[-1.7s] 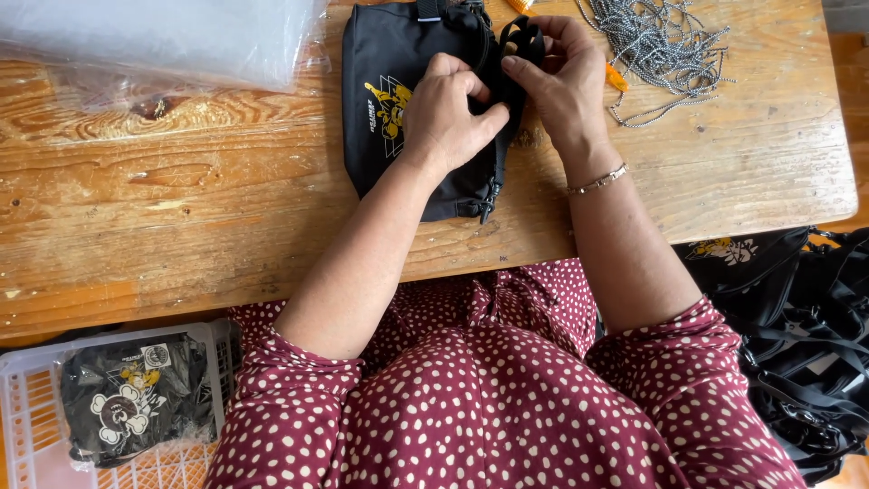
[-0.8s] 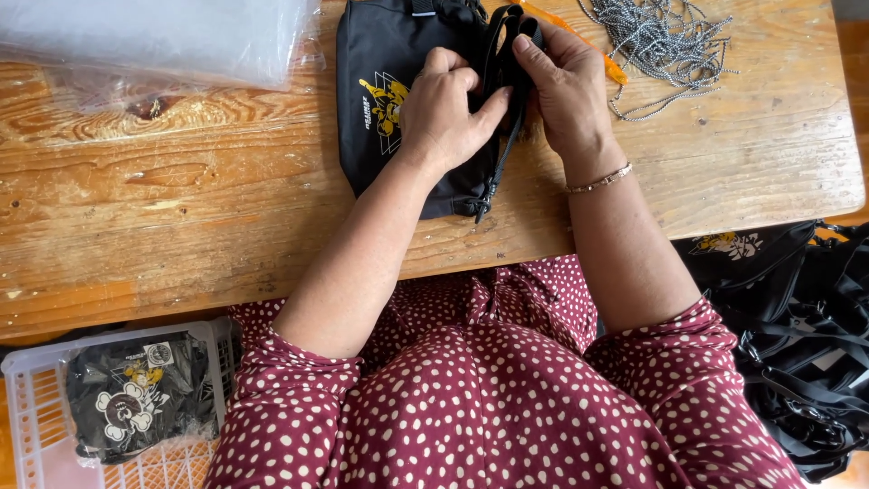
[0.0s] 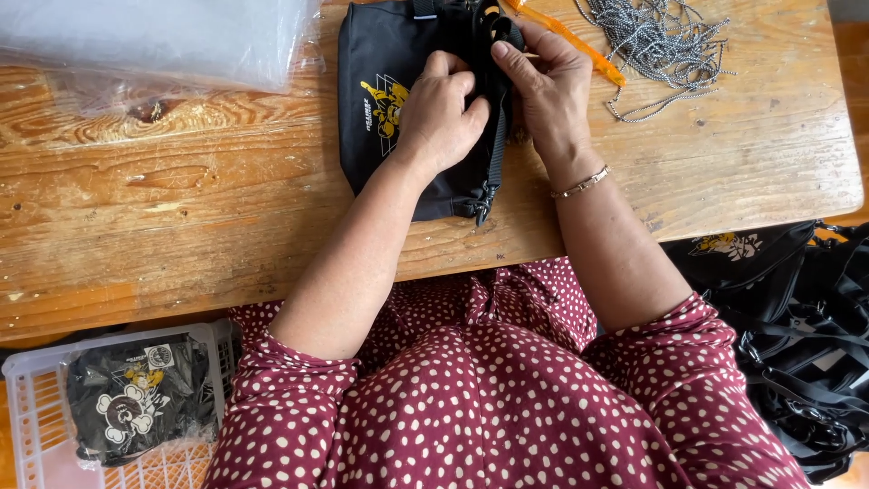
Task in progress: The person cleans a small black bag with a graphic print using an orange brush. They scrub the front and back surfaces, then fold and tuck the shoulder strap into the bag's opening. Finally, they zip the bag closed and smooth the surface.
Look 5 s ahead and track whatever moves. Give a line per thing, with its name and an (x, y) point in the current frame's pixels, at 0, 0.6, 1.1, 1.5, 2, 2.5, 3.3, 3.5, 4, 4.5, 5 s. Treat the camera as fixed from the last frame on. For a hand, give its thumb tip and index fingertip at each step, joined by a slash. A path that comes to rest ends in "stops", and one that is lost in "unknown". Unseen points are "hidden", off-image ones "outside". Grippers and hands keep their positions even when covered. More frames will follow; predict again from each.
left hand: (480, 99)/(470, 106) (488, 91)/(481, 110) (489, 88)/(476, 116) (482, 82)/(479, 118) (471, 96)/(467, 72) (469, 75)/(464, 30) (471, 79)/(482, 45) (473, 80)/(491, 57) (472, 85)/(511, 57) (469, 82)/(494, 59) (492, 94)/(515, 58)
right hand: (495, 47)/(502, 16) (497, 50)/(500, 27) (507, 80)/(494, 56) (499, 76)/(498, 58) (509, 82)/(504, 62) (497, 84)/(501, 67) (476, 102)/(490, 114) (475, 98)/(469, 109) (489, 103)/(474, 87) (476, 103)/(483, 112) (493, 101)/(504, 108)

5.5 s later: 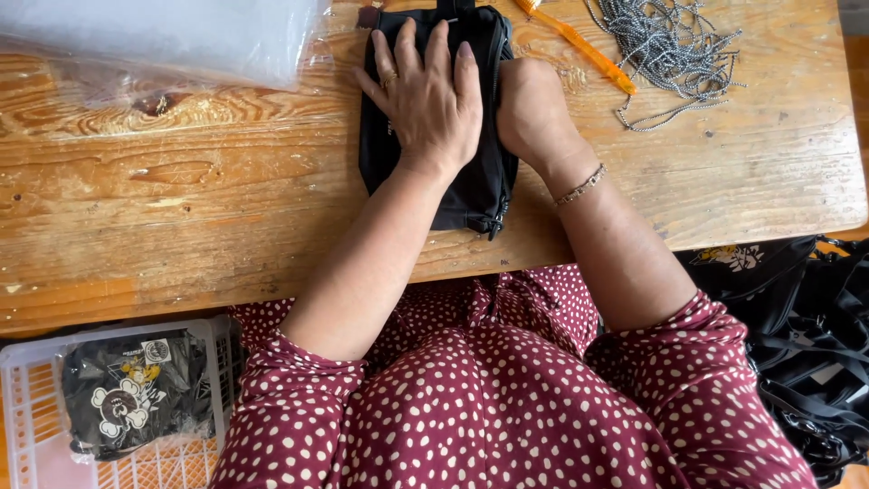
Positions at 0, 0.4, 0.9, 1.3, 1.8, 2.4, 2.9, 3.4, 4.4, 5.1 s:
small black zip bag with graphic print and strap: (436, 120) (435, 117) (431, 114) (426, 112) (423, 112) (423, 108) (432, 114) (428, 113) (413, 109) (413, 109)
left hand: (464, 50)/(445, 24) (490, 57)/(465, 18) (475, 49)/(457, 12) (488, 55)/(469, 14) (502, 66)/(479, 13) (499, 68)/(474, 6) (494, 62)/(462, 29) (503, 71)/(469, 29) (481, 48)/(439, 2) (487, 76)/(456, 29)
right hand: (503, 89)/(505, 105) (488, 78)/(509, 93) (471, 80)/(488, 102) (467, 85)/(497, 93) (475, 105)/(494, 112) (489, 110)/(505, 116) (470, 105)/(490, 117) (481, 112)/(491, 122) (471, 122)/(469, 115) (483, 90)/(471, 85)

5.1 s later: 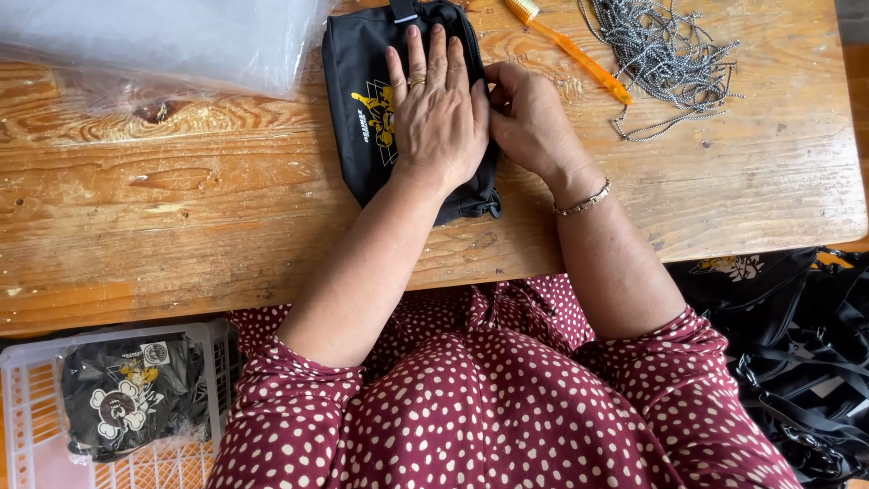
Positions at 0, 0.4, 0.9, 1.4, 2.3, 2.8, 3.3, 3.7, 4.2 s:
left hand: (485, 83)/(455, 36) (517, 96)/(470, 41) (509, 110)/(487, 34) (489, 79)/(470, 43) (482, 87)/(471, 43) (482, 84)/(471, 41) stops
right hand: (481, 97)/(469, 92) (512, 43)/(507, 29) (446, 83)/(444, 40) (483, 57)/(489, 58) (494, 204)/(481, 171) (499, 199)/(500, 193) (484, 213)/(494, 191) (474, 214)/(487, 184) (486, 195)/(488, 184)

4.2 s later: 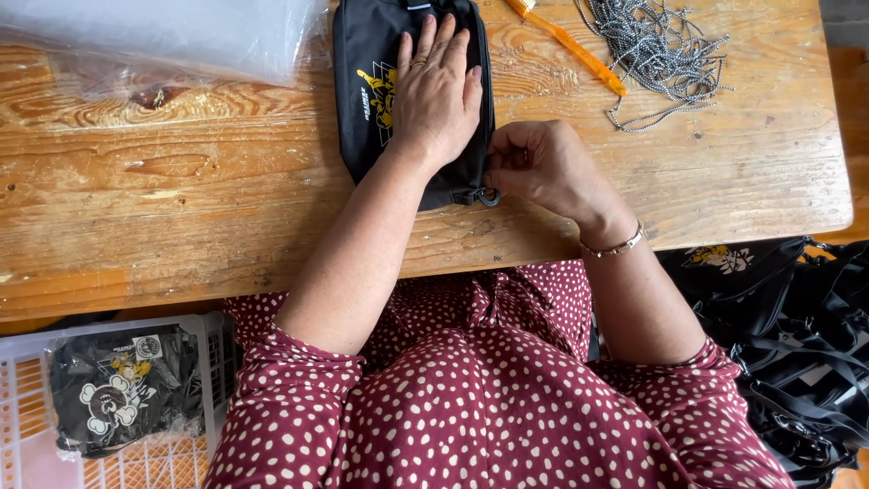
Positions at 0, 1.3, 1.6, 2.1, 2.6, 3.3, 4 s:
small black zip bag with graphic print and strap: (413, 101) (413, 101) (413, 101) (413, 102) (412, 98) (412, 113) (413, 120)
left hand: (477, 69)/(466, 31) (476, 67)/(466, 31) (476, 67)/(466, 32) (477, 69)/(467, 33) (488, 81)/(465, 30) (478, 80)/(464, 35) (432, 43)/outside
right hand: (484, 182)/(486, 170) (480, 184)/(483, 178) (482, 184)/(484, 181) (486, 190)/(497, 187) (508, 78)/(499, 83) (467, 29)/(478, 31) (472, 28)/(478, 22)

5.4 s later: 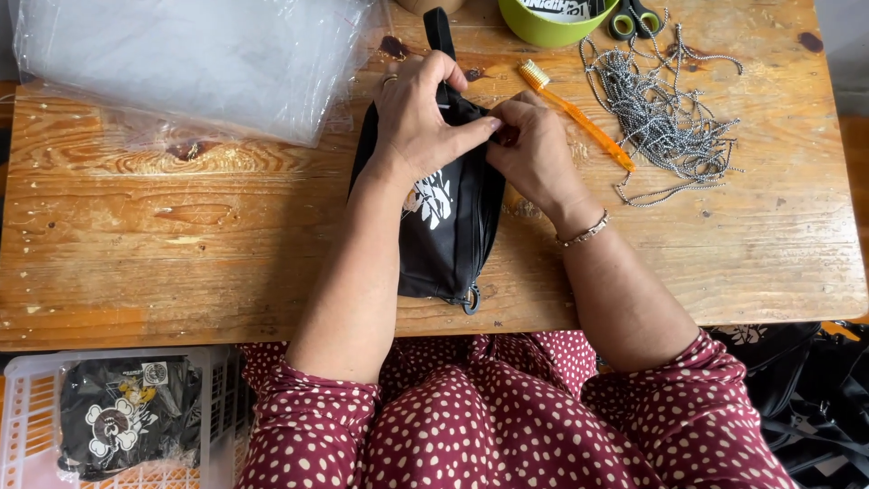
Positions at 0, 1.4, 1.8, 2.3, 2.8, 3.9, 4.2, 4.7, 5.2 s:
small black zip bag with graphic print and strap: (426, 194) (428, 198) (431, 202) (433, 207) (434, 207) (424, 196) (424, 197) (444, 165) (440, 167)
left hand: (492, 125)/(456, 93) (475, 127)/(467, 98) (475, 131)/(468, 101) (484, 132)/(477, 105) (479, 135)/(476, 108) (446, 92)/(455, 74) (449, 97)/(458, 73) (502, 132)/(504, 59) (509, 169)/(496, 103)
right hand: (495, 145)/(489, 132) (501, 130)/(478, 120) (483, 138)/(476, 119) (493, 125)/(475, 106) (487, 125)/(476, 117) (486, 117)/(476, 95) (476, 133)/(473, 109) (513, 96)/(514, 93) (512, 116)/(521, 121)

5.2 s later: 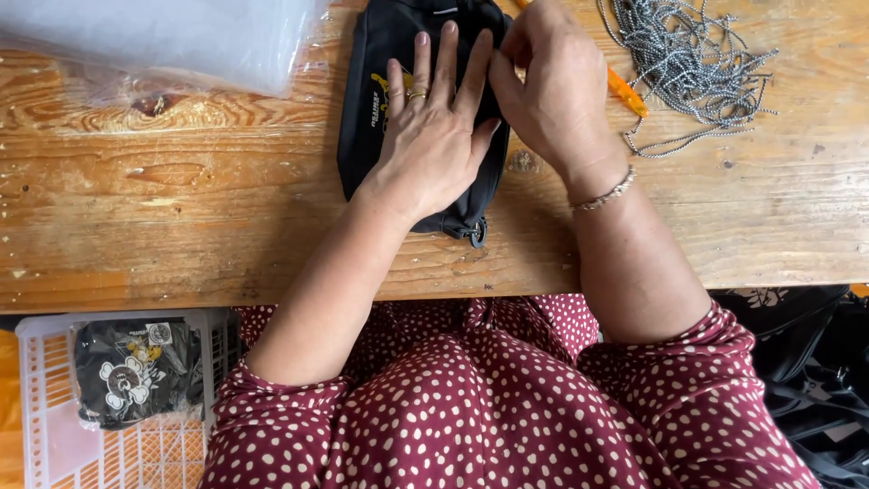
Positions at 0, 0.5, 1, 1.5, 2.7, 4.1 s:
small black zip bag with graphic print and strap: (422, 115) (396, 97) (390, 91) stops
left hand: (501, 116)/(484, 37) (458, 85)/(437, 29) (448, 79)/(425, 26) (440, 74)/(419, 24) (434, 65)/(411, 20) (433, 63)/(410, 19)
right hand: (502, 52)/(512, 57) (472, 203)/(482, 196) (484, 165)/(480, 162) (455, 188)/(455, 167) (471, 188)/(449, 175) (472, 161)/(479, 163)

